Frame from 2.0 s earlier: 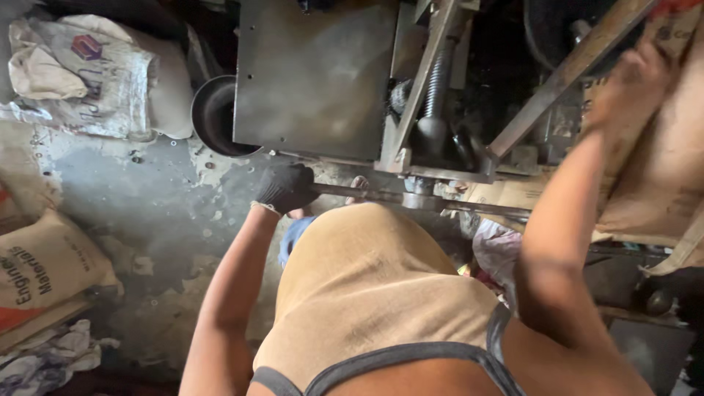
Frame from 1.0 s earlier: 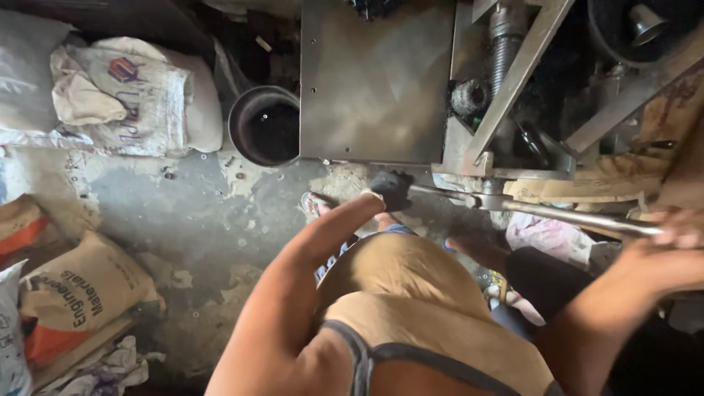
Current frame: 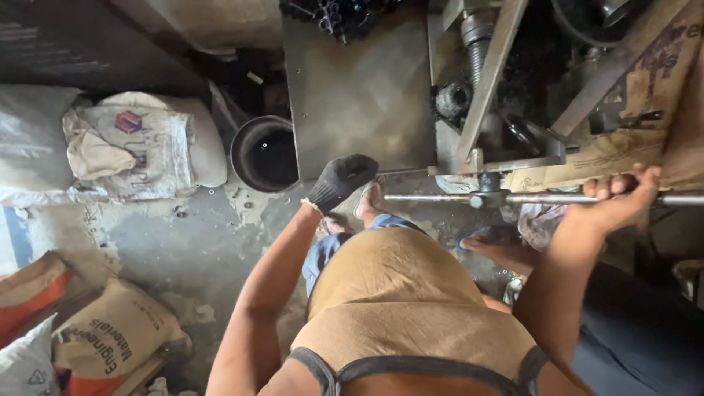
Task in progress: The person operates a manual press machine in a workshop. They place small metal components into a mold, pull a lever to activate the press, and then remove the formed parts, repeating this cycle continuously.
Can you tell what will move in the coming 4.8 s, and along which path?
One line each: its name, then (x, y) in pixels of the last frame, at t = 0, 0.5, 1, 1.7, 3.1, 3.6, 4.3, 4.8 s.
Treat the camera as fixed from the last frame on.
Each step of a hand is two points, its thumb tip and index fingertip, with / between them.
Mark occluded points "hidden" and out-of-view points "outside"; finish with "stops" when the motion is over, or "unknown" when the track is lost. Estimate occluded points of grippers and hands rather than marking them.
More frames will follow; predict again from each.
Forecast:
metal mold half with guide pins: hidden (456, 4) outside (354, 90) (373, 121) (334, 136) stops
metal mold half with round cavities: hidden outside outside (359, 106) (375, 128) stops
black molded ring cluster: hidden hidden hidden hidden hidden (371, 120) (390, 20) hidden
left hand: (371, 175)/(373, 166) (419, 107)/(414, 94) (459, 10)/outside (355, 126)/(334, 90) (384, 148)/(396, 90) (346, 164)/(316, 105) (346, 173)/(308, 114) (347, 170)/(314, 114)
right hand: (661, 173)/(639, 172) (602, 69)/(609, 63) (487, 15)/(482, 21) (488, 129)/(492, 121) (498, 124)/(501, 122) (396, 125)/(402, 115) (405, 15)/(408, 26) (392, 97)/(396, 74)

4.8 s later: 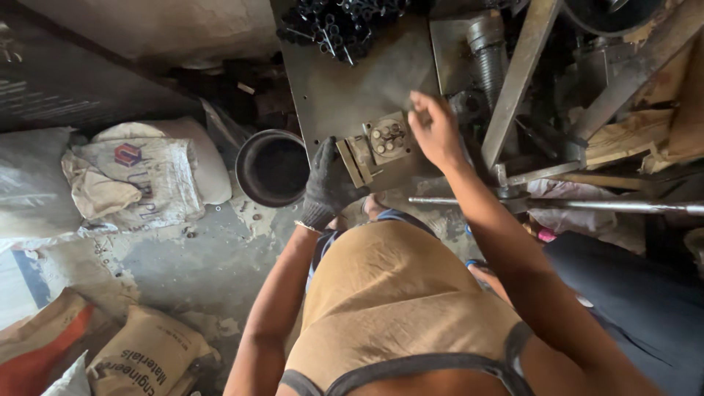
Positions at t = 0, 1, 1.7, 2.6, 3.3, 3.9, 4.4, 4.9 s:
long steel crank handle bar: (510, 204) (510, 204) (510, 204) (510, 204) (510, 204) (530, 205) (474, 210) (501, 206)
metal mold half with guide pins: (356, 160) (361, 158) (386, 114) (451, 14) (458, 15) hidden hidden hidden
metal mold half with round cavities: (388, 137) (385, 158) (396, 121) (456, 22) (460, 9) hidden hidden hidden
left hand: (370, 191)/(333, 140) (369, 188)/(351, 135) (400, 136)/(376, 111) (447, 32)/(435, 11) (470, 29)/(458, 16) (377, 149)/(373, 130) (363, 199)/(357, 181) (405, 214)/(407, 200)
right hand: (410, 113)/(412, 89) (392, 185)/(387, 135) (521, 161)/(535, 141) (518, 143)/(529, 134) (520, 139)/(526, 136) (630, 222)/(641, 214) (461, 216)/(453, 211) (658, 192)/(660, 200)

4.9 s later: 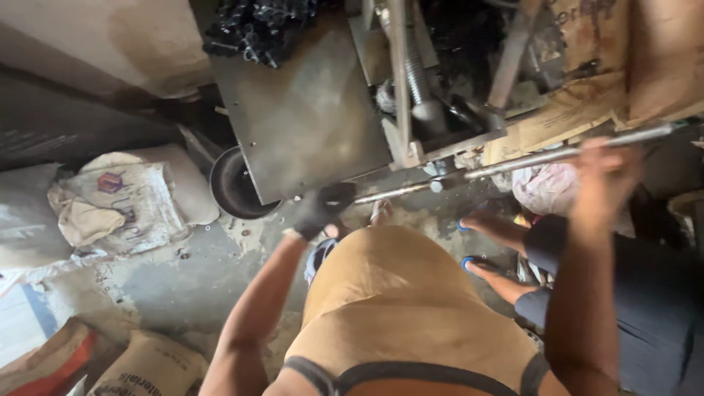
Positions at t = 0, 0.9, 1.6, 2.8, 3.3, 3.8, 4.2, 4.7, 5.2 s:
long steel crank handle bar: (445, 181) (451, 185) (444, 178) (424, 191) (434, 193) (437, 190) stops
small press control lever: hidden hidden (587, 65) (547, 39) (550, 34) (554, 35) (552, 31) (558, 30) (561, 31)
left hand: (351, 201)/(354, 187) (356, 222)/(348, 220) (361, 214)/(350, 213) (380, 220)/(378, 218) (401, 220)/(384, 223) (400, 217)/(387, 220) stops
right hand: (594, 144)/(599, 153) (630, 112)/(623, 113) (588, 110)/(579, 111) (556, 38)/(557, 33) (556, 37)/(553, 31) (559, 35)/(557, 30) (556, 34)/(555, 27) (561, 29)/(559, 22) (565, 30)/(561, 22)

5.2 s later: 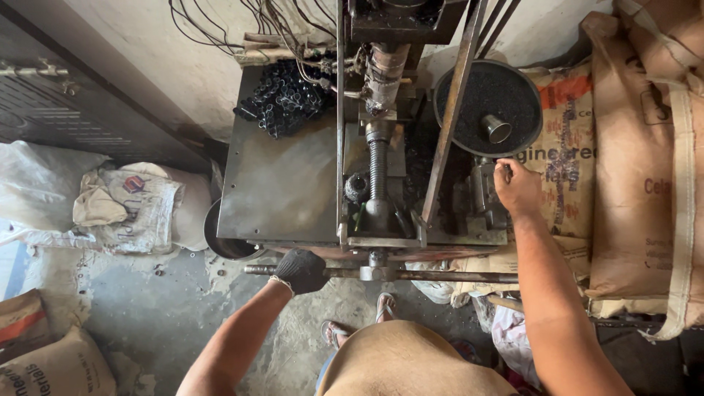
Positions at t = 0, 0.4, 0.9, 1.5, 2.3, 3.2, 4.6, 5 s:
long steel crank handle bar: (377, 273) (378, 273) (377, 273) (381, 277) (380, 267) (389, 271) (359, 257) (361, 255)
small press control lever: (506, 172) (507, 173) (505, 175) (525, 171) (525, 212) (528, 205) hidden (506, 210)
left hand: (326, 273)/(314, 277) (327, 274)/(315, 276) (327, 275)/(317, 274) (330, 273)/(318, 276) (331, 266)/(320, 266) (294, 269)/(288, 268) (284, 273)/(278, 275) (291, 267)/(281, 270)
right hand: (499, 166)/(499, 161) (501, 167)/(500, 161) (502, 168)/(502, 163) (527, 167)/(523, 159) (522, 219)/(519, 210) (536, 206)/(529, 194) (564, 239)/(546, 251) (566, 252)/(543, 263)

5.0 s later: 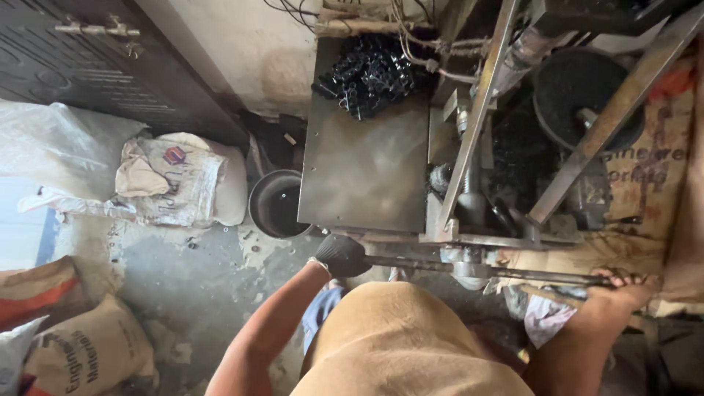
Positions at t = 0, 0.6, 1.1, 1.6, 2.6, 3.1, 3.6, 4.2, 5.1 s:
long steel crank handle bar: (471, 270) (470, 276) (464, 278) (475, 285) (460, 273) stops
metal mold half with guide pins: (453, 106) (453, 106) (453, 106) (453, 106) (435, 109) (436, 112) (351, 176) (364, 176) (364, 190)
metal mold half with round cavities: (458, 98) (458, 98) (458, 98) (458, 98) (440, 103) (440, 100) (360, 181) (358, 192) (376, 191)
left hand: (368, 266)/(354, 266) (379, 266)/(378, 258) (349, 226)/(352, 218) (351, 234)/(354, 225) (452, 103)/(429, 79) (443, 106)/(421, 90) (351, 200)/(335, 165) (366, 166)/(368, 150) (364, 210)/(370, 158)
right hand: (664, 268)/(641, 279) outside/(682, 322) (356, 280)/(367, 269) (524, 272)/(524, 269) (495, 103)/(496, 110) (511, 104)/(512, 100) (473, 206)/(477, 201) (479, 208)/(480, 207) (478, 203)/(482, 200)

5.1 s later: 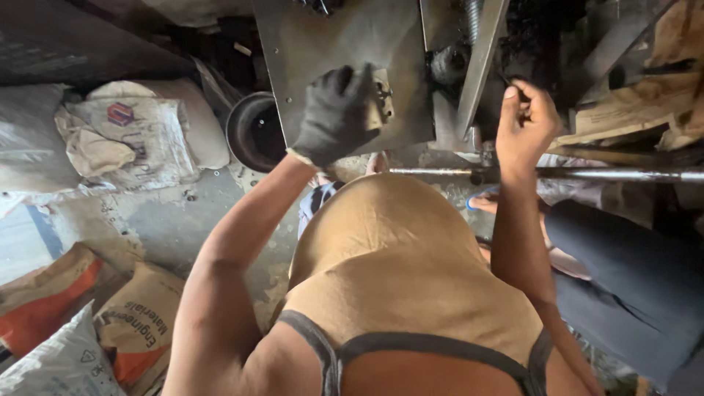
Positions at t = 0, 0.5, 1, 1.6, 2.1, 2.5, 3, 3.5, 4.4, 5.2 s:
metal mold half with guide pins: (361, 101) (334, 127) (329, 121) (332, 115) (324, 120) (330, 116) (339, 117) outside outside hidden
metal mold half with round cavities: (380, 99) (380, 99) (380, 99) (380, 99) (373, 101) (358, 113) (355, 120) (434, 3) outside hidden
black molded ring cluster: (382, 99) (375, 102) (380, 43) hidden hidden hidden hidden hidden hidden hidden
left hand: (372, 132)/(364, 67) (345, 156)/(301, 90) (345, 154)/(296, 96) (348, 149)/(311, 97) (342, 149)/(306, 98) (337, 147)/(321, 85) (357, 133)/(329, 105) (432, 21)/outside outside (414, 38)/(412, 15)
right hand: (512, 88)/(515, 83) (389, 94)/(400, 92) (403, 48)/(404, 51) (392, 23)/(391, 14) (400, 117)/(366, 77) (362, 142)/(345, 91) (447, 136)/(453, 111) (518, 104)/(527, 88) (513, 95)/(519, 100) (580, 103)/(580, 91)

